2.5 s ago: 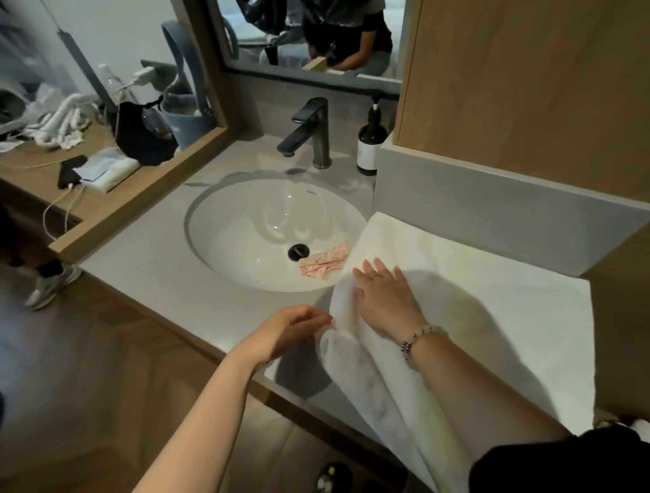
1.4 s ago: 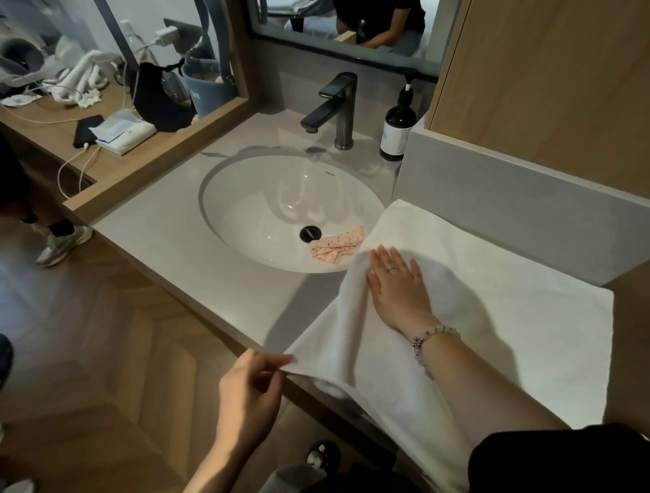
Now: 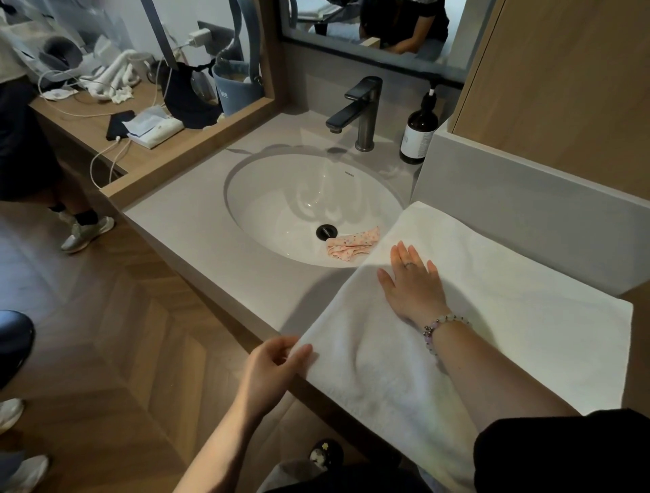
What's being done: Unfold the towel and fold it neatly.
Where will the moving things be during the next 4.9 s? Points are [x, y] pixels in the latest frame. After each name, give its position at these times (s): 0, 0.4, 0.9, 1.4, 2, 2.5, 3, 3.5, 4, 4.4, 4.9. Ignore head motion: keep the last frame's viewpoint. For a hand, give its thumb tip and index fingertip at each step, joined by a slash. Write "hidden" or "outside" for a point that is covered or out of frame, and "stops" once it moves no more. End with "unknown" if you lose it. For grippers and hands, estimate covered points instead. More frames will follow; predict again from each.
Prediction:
white towel: [462, 335] [459, 335] [459, 343] [459, 347] [467, 348] [472, 342] [475, 334] [474, 332] [473, 342] [469, 344] [469, 358]
left hand: [306, 343]/[309, 351] [295, 343]/[295, 368] [386, 275]/[382, 254] [492, 322]/[485, 279] [440, 255]/[433, 238] [433, 239]/[413, 221] [402, 207]/[396, 215] [403, 224]/[387, 243] [385, 228]/[379, 248] [383, 258]/[361, 258] [362, 274]/[355, 280]
right hand: [382, 267]/[396, 244] [382, 268]/[395, 244] [514, 279]/[550, 271] [624, 360]/[630, 369] [610, 335]/[624, 354] [612, 347]/[607, 348] [613, 306]/[626, 324] [621, 332]/[629, 346] [620, 353]/[612, 364] [635, 396]/[626, 417] [595, 414]/[623, 457]

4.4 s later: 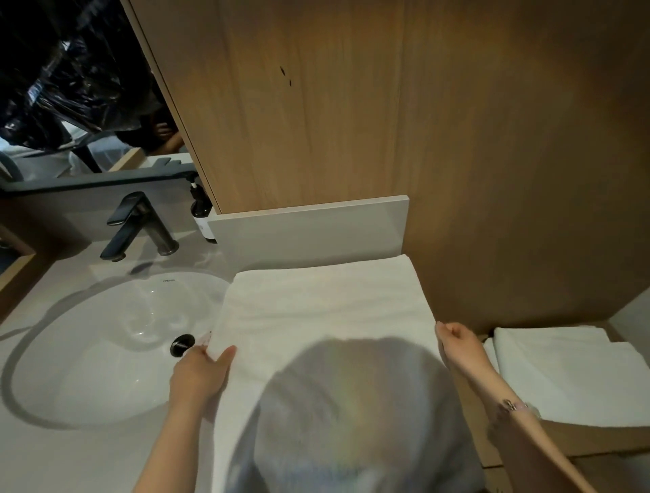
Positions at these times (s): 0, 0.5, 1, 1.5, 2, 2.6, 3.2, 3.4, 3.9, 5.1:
white towel: [335, 366] [338, 379] [335, 381] [339, 392] [337, 391] [342, 398] [347, 398] [346, 401] [347, 404] [350, 411]
left hand: [231, 345]/[213, 358] [217, 376]/[217, 384] [213, 376]/[209, 383] [213, 420]/[203, 430] [213, 430]/[212, 435] [231, 457]/[209, 434] [220, 469]/[199, 464] outside outside outside
right hand: [438, 321]/[441, 340] [426, 353]/[449, 373] [436, 353]/[463, 379] [441, 381]/[449, 409] [443, 361]/[466, 389] [451, 435]/[443, 426] [477, 436]/[481, 430] [484, 442]/[483, 434] [491, 442]/[495, 429] [486, 443]/[469, 420]

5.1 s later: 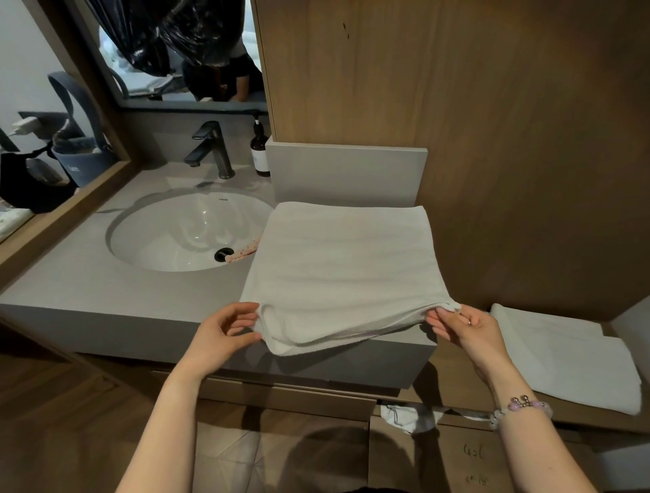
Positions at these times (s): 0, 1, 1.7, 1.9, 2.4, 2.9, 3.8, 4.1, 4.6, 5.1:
white towel: [347, 272] [352, 258] [349, 249] [342, 249] [336, 245] [341, 245] stops
left hand: [261, 336]/[259, 308] [236, 282]/[238, 285] [252, 253]/[253, 261] [243, 242]/[244, 256] [260, 223]/[256, 236] [262, 229]/[258, 232] [274, 222]/[264, 220] [334, 252]/[328, 244] [335, 256]/[332, 237] [302, 253]/[291, 232]
right hand: [438, 305]/[432, 301] [446, 274]/[439, 288] [440, 247]/[439, 276] [429, 250]/[431, 274] [426, 245]/[425, 269] [426, 237]/[423, 262] [413, 227]/[427, 231] [341, 254]/[348, 239] [342, 253]/[350, 234] [379, 253]/[395, 235]

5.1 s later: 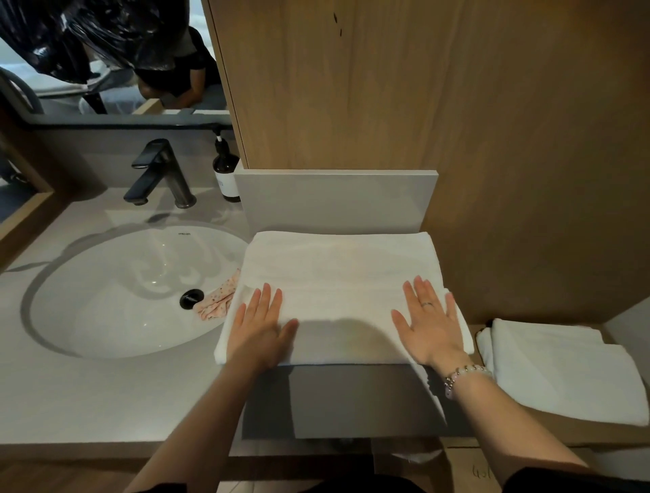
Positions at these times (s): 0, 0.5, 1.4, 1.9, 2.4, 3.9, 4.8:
white towel: [343, 297] [340, 296] [344, 303] [341, 296] [341, 294] [342, 319] [344, 321]
left hand: [295, 314]/[276, 284] [276, 290]/[258, 271] [255, 233]/[254, 255] [248, 231]/[253, 240] [229, 233]/[235, 240] [225, 353]/[224, 347] [330, 306]/[324, 277]
right hand: [392, 308]/[406, 277] [424, 286]/[437, 272] [423, 241]/[420, 245] [426, 232]/[421, 235] [447, 237]/[443, 238] [460, 313]/[453, 324] [336, 311]/[344, 301]

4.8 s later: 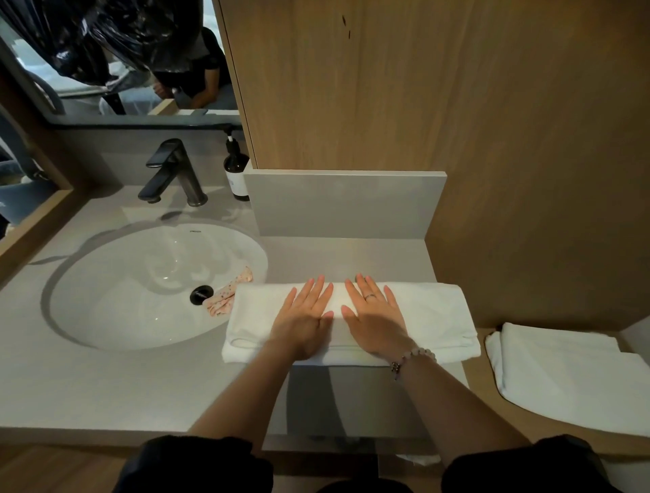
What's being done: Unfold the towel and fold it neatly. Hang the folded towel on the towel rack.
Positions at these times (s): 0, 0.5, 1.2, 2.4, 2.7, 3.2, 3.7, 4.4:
white towel: [348, 321] [349, 323] [351, 323] [338, 307] [362, 251] hidden hidden hidden
left hand: [334, 306]/[330, 277] [292, 306]/[280, 276] [255, 312]/[227, 293] [337, 312]/[299, 325] [343, 254]/[312, 243] unknown
right hand: [340, 311]/[350, 301] [376, 299]/[398, 274] [407, 290]/[447, 278] [331, 279]/[345, 273] [356, 208]/[357, 209] unknown

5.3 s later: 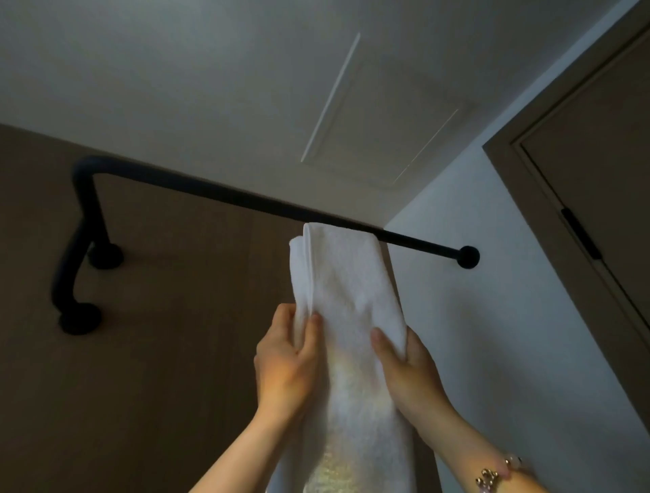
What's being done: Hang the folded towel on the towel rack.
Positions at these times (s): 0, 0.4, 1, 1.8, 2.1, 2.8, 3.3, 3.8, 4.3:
white towel: [350, 371] [406, 322] [457, 311] [461, 273] [468, 263] [458, 269] [454, 273] stops
left hand: [322, 312]/[317, 322] [391, 276]/[386, 292] [430, 233]/[418, 239] [454, 263]/[425, 268] [453, 248]/[428, 252] [456, 252]/[439, 258] [464, 267]/[424, 270] [451, 275]/[416, 271] [452, 281]/[428, 279]
right hand: [376, 323]/[381, 317] [426, 298]/[420, 298] [486, 304]/[471, 306] [485, 263]/[475, 266] [491, 264]/[473, 270] [483, 259]/[478, 265] [474, 276]/[465, 284] [474, 270]/[460, 272] [469, 275]/[451, 281]

